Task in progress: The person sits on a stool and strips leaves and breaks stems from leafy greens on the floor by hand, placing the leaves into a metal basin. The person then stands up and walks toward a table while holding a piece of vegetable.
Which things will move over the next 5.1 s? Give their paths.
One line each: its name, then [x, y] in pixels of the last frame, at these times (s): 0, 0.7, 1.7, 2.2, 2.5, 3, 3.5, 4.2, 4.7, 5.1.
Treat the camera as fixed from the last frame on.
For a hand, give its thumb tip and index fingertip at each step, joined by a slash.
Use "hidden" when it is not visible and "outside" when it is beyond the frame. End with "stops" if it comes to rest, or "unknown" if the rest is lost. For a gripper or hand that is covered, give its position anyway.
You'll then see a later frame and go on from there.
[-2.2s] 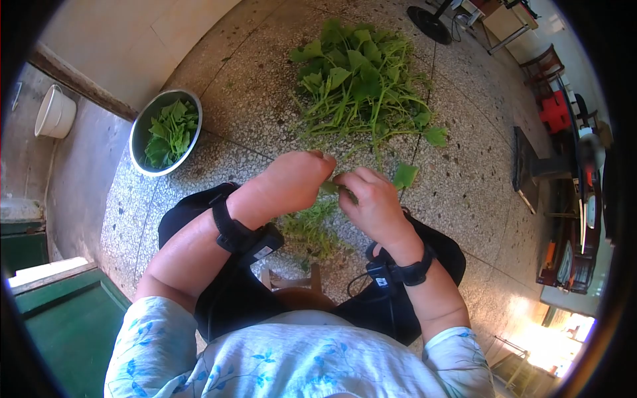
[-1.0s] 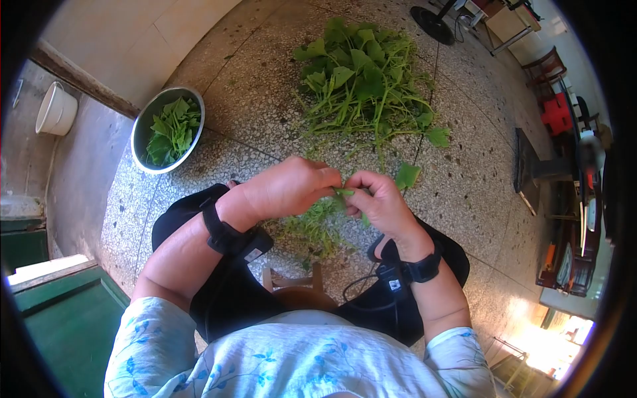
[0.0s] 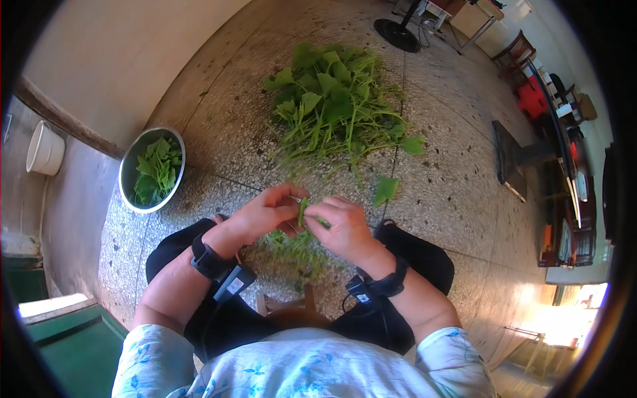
leafy green vine shoot: [304, 212] [317, 206] [315, 189] [324, 173] [319, 196] [317, 177] [317, 182] [315, 193] [294, 176] [304, 178]
left hand: [302, 212]/[307, 199] [308, 204]/[310, 202] [305, 190]/[306, 182] [306, 186]/[306, 180] [307, 196]/[308, 192] [289, 182]/[289, 170] [299, 183]/[301, 172] [307, 197]/[309, 187] [289, 169]/[298, 157] [293, 162]/[299, 154]
right hand: [310, 218]/[312, 216] [323, 207]/[325, 204] [330, 193]/[325, 188] [318, 185]/[319, 184] [323, 195]/[322, 196] [340, 174]/[333, 182] [328, 184]/[326, 166] [319, 193]/[319, 196] [321, 198]/[326, 196] [315, 199]/[318, 193]

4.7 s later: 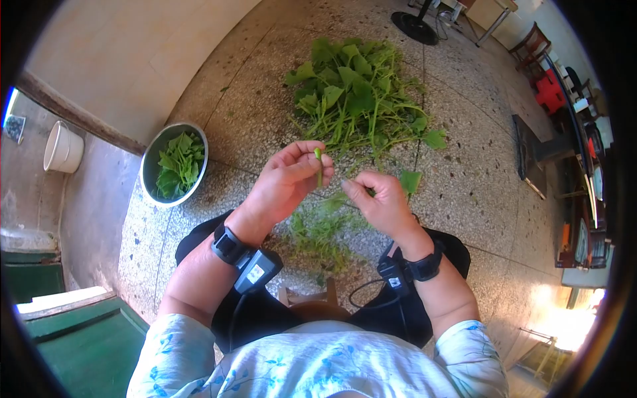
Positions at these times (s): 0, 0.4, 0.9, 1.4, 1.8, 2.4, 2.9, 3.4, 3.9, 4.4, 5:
leafy green vine shoot: [320, 167] [330, 169] [332, 179] [331, 185] [327, 174] [328, 185] [333, 189] [334, 192] [330, 184] [323, 192] [346, 202]
left hand: [316, 160]/[324, 148] [319, 153]/[326, 145] [325, 165]/[326, 156] [325, 171]/[333, 165] [316, 163]/[323, 154] [318, 169]/[327, 161] [333, 176]/[332, 171] [336, 179]/[332, 174] [324, 171]/[328, 165] [314, 185]/[319, 175] [199, 152]/[198, 132]
right hand: [347, 189]/[352, 187] [341, 190]/[344, 184] [341, 195]/[348, 196] [360, 180]/[362, 180] [375, 173]/[373, 163] [340, 194]/[345, 192] [340, 188]/[340, 188] [341, 189]/[340, 192] [335, 182]/[336, 181] [324, 192]/[327, 191] [333, 172]/[333, 175]

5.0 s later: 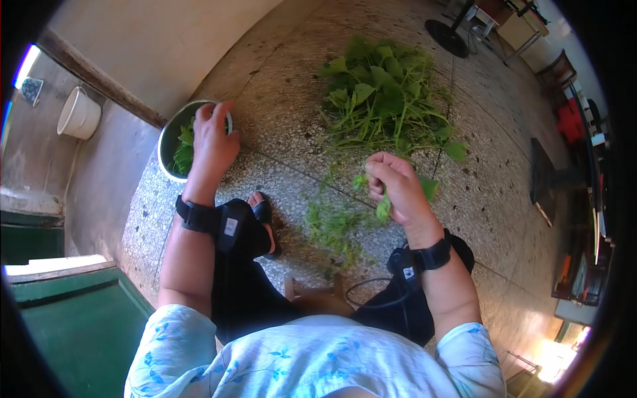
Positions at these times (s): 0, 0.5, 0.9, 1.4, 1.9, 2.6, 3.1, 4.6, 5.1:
leafy green vine shoot: [378, 197] [383, 187] [377, 173] [375, 171] [387, 175] [392, 179] [397, 183] [388, 158] [394, 169]
left hand: [232, 128]/[234, 108] [367, 187]/[366, 176] [369, 176]/[365, 169] [365, 188]/[368, 183] [377, 177]/[385, 168] [381, 177]/[380, 173] [388, 184]/[392, 178] [358, 150]/[363, 150] [379, 173]/[383, 165]
right hand: [370, 166]/[369, 169] [390, 167]/[387, 162] [385, 174]/[380, 171] [380, 187]/[380, 185] [391, 178]/[389, 182] [392, 185]/[392, 187] [397, 190]/[396, 192] [425, 174]/[422, 170] [397, 178]/[397, 180]

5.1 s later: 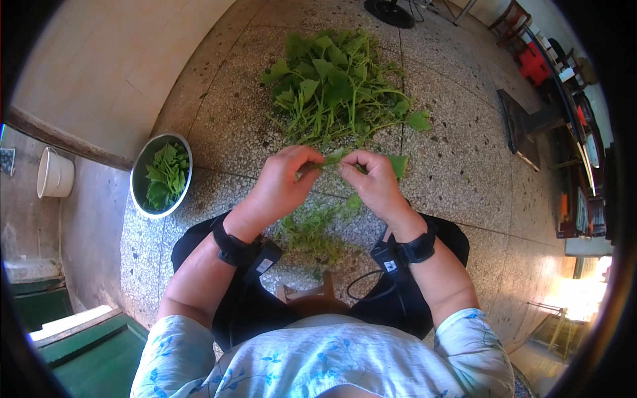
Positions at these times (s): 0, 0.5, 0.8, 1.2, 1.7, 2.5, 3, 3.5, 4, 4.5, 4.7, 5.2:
leafy green vine shoot: [333, 160] [324, 152] [314, 127] [324, 130] [322, 146] [314, 152] [323, 159] [315, 146] [338, 151] [332, 145] [315, 138] [310, 173]
left hand: [317, 169]/[319, 160] [304, 156]/[305, 155] [303, 146]/[303, 145] [326, 157]/[320, 153] [322, 173]/[320, 171] [305, 164]/[307, 163] [312, 170]/[315, 169] [305, 163]/[308, 167] [321, 175]/[323, 168] [315, 167]/[318, 155] [296, 159]/[300, 143] [287, 163]/[296, 151]
right hand: [339, 168]/[341, 170] [386, 142]/[385, 144] [343, 178]/[342, 177] [334, 156]/[336, 154] [333, 167]/[334, 165] [320, 178]/[323, 175] [344, 161]/[346, 157] [351, 161]/[349, 152] [332, 178]/[333, 171] [333, 162]/[335, 166] [355, 143]/[359, 145] [310, 182]/[302, 170]

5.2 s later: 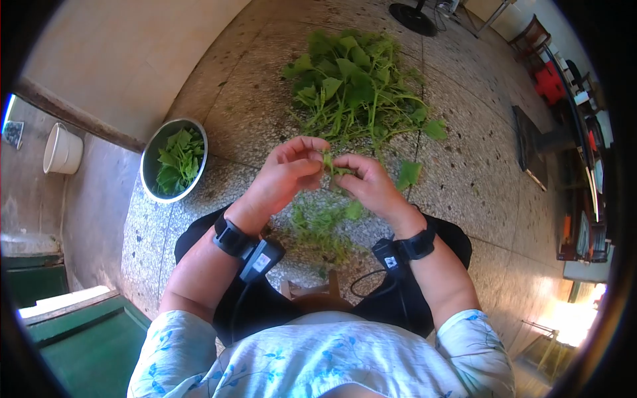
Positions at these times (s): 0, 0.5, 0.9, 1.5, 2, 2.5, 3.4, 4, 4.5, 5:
leafy green vine shoot: [336, 170] [337, 186] [336, 185] [360, 203] [344, 177] [343, 172] [335, 158] [343, 171] [349, 178] [341, 181]
left hand: [316, 159]/[326, 148] [316, 151]/[322, 149] [316, 163]/[315, 156] [184, 133]/[174, 123] [342, 186]/[342, 166] [329, 179]/[338, 168] [321, 161]/[324, 154] [332, 165]/[336, 162] [346, 175]/[345, 170] [338, 173]/[337, 175]
right hand: [336, 180]/[328, 167] [338, 181]/[324, 182] [339, 167]/[336, 163] [347, 167]/[342, 168] [356, 153]/[336, 145] [354, 172]/[351, 170] [381, 159]/[378, 160] [352, 166]/[346, 173] [355, 170]/[356, 169] [353, 171]/[353, 166]

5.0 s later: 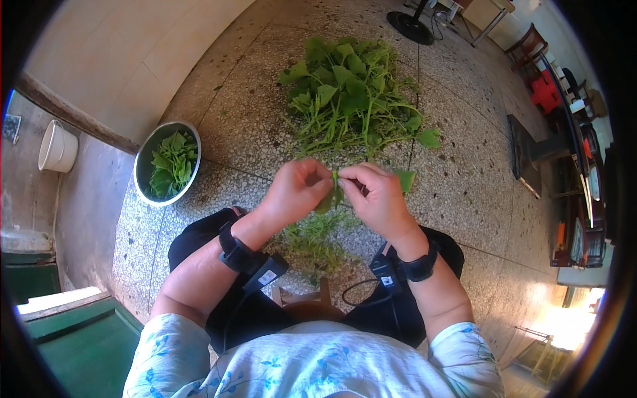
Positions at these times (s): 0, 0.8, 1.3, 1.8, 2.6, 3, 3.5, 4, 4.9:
leafy green vine shoot: [333, 190] [333, 181] [339, 166] [341, 186] [339, 212] [329, 219] [350, 286] [535, 205] [599, 139]
left hand: [331, 182]/[329, 184] [322, 169]/[323, 163] [325, 183]/[324, 176] [317, 201]/[315, 196] [330, 223]/[332, 218] [327, 232]/[319, 229] [343, 281]/[347, 287] unknown
right hand: [346, 181]/[346, 176] [340, 187]/[337, 180] [338, 175]/[335, 177] [340, 204]/[338, 204] [340, 222]/[339, 224] [331, 225]/[329, 232] [381, 309]/[379, 309] unknown

